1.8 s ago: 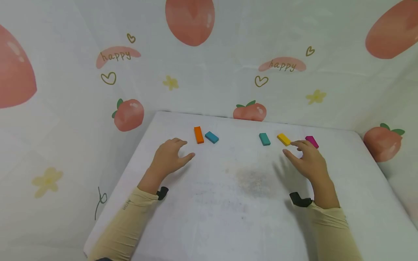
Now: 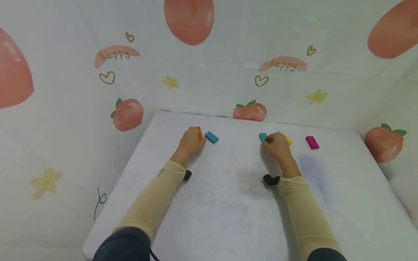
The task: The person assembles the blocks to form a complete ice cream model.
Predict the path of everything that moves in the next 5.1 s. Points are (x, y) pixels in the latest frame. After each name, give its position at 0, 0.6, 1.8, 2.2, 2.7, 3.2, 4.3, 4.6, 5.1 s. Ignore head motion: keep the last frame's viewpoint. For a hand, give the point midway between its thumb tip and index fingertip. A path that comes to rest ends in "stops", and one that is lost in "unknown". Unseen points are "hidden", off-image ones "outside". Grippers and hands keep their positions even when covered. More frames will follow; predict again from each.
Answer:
orange rectangular block: (199, 134) (199, 133) (198, 141) (198, 143) (200, 148) (204, 155) (220, 171) (224, 177) (226, 179)
teal green block: (264, 138) (264, 138) (263, 138) (263, 138) (263, 139) (261, 141) (250, 148) (248, 149) (246, 152)
left hand: (200, 139) (198, 141) (196, 148) (194, 148) (197, 153) (201, 160) (217, 178) (222, 188) (225, 189)
right hand: (265, 141) (265, 141) (264, 141) (264, 141) (264, 142) (263, 144) (253, 151) (250, 153) (248, 155)

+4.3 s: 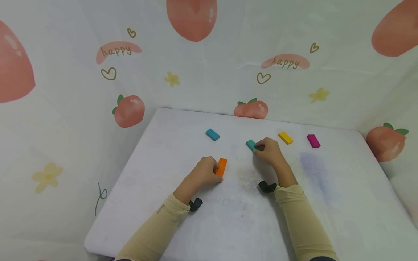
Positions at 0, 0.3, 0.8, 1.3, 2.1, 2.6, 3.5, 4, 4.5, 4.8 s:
orange rectangular block: (221, 168) (225, 175) (227, 177) stops
teal green block: (251, 146) (249, 147) (247, 150) (248, 149) (248, 150) (247, 151) (239, 156) (233, 158) (229, 161) (229, 162)
left hand: (218, 176) (223, 185) (226, 186) (240, 152) (247, 147) (244, 149) (234, 155) (229, 157) (224, 160) (224, 162)
right hand: (254, 149) (251, 151) (249, 153) (250, 154) (251, 154) (250, 154) (241, 157) (236, 159) (232, 162) (232, 163)

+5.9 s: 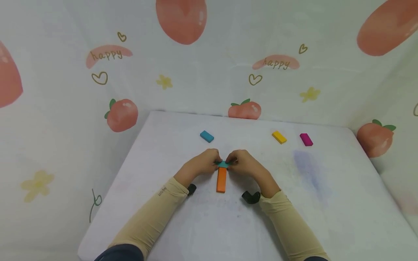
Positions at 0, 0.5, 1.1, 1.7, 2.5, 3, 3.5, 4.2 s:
right hand: (225, 167) (230, 160) (247, 145) (261, 136) (269, 133) (278, 132) (282, 134) (279, 138)

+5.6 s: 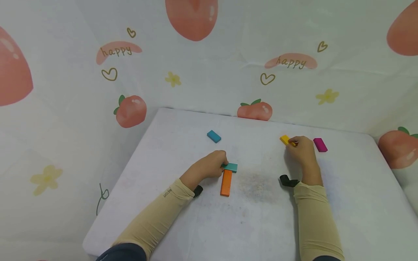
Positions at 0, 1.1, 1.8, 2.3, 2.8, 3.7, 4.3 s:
yellow block: (287, 141) (276, 143) (270, 144) (264, 145) (260, 146) (250, 148) (243, 151)
right hand: (289, 144) (278, 146) (271, 147) (266, 148) (262, 148) (251, 151) (245, 154)

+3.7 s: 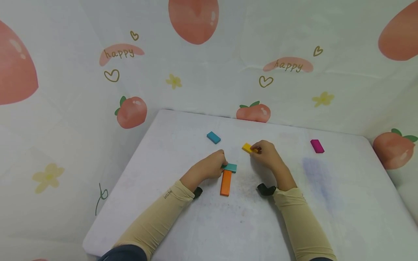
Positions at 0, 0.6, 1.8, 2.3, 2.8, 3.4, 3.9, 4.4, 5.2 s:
yellow block: (249, 149) (243, 152) (229, 159) stops
right hand: (250, 152) (244, 154) (229, 162) (229, 162) (236, 155) (293, 135) (320, 142) (318, 146) (317, 147)

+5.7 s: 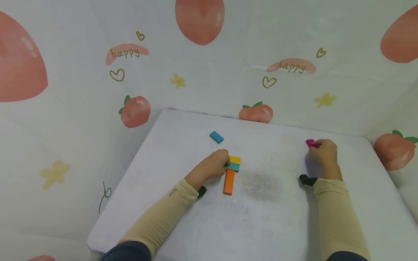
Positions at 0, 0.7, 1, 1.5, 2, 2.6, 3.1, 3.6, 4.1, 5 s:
magenta block: (312, 144) (301, 143) (296, 142) (288, 140) (279, 140) (271, 140) (264, 140) (258, 142) (251, 143) (242, 146)
right hand: (313, 147) (303, 145) (298, 144) (289, 143) (280, 143) (272, 142) (265, 143) (259, 143) (252, 145) (243, 148)

